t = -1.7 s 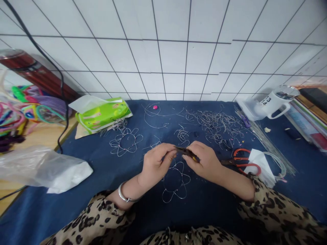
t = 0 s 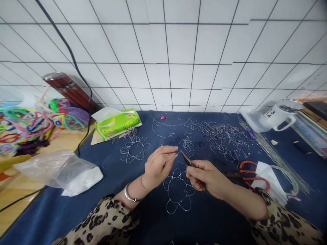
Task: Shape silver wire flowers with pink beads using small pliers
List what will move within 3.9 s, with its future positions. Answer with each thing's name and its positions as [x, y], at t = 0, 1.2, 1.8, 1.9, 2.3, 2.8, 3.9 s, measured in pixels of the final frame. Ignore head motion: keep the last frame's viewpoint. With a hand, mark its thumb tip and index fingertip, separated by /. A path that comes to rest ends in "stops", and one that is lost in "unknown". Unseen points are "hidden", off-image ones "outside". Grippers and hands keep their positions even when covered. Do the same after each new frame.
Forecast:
small yellow-handled pliers: [193, 167] [194, 163] [198, 160] [198, 157] [194, 158] [190, 162] [188, 170]
short piece of silver wire: [177, 152] [175, 156] [168, 145] [170, 146] [174, 151] [177, 151] [177, 154]
left hand: [175, 157]/[177, 157] [170, 156]/[173, 158] [163, 144]/[162, 146] [168, 145]/[166, 148] [173, 150]/[171, 152] [174, 150]/[172, 154] [173, 155]/[173, 155]
right hand: [188, 168]/[190, 177] [193, 167]/[196, 168] [196, 163]/[200, 163] [197, 161]/[200, 160] [194, 161]/[195, 157] [190, 163]/[192, 162] [185, 172]/[185, 181]

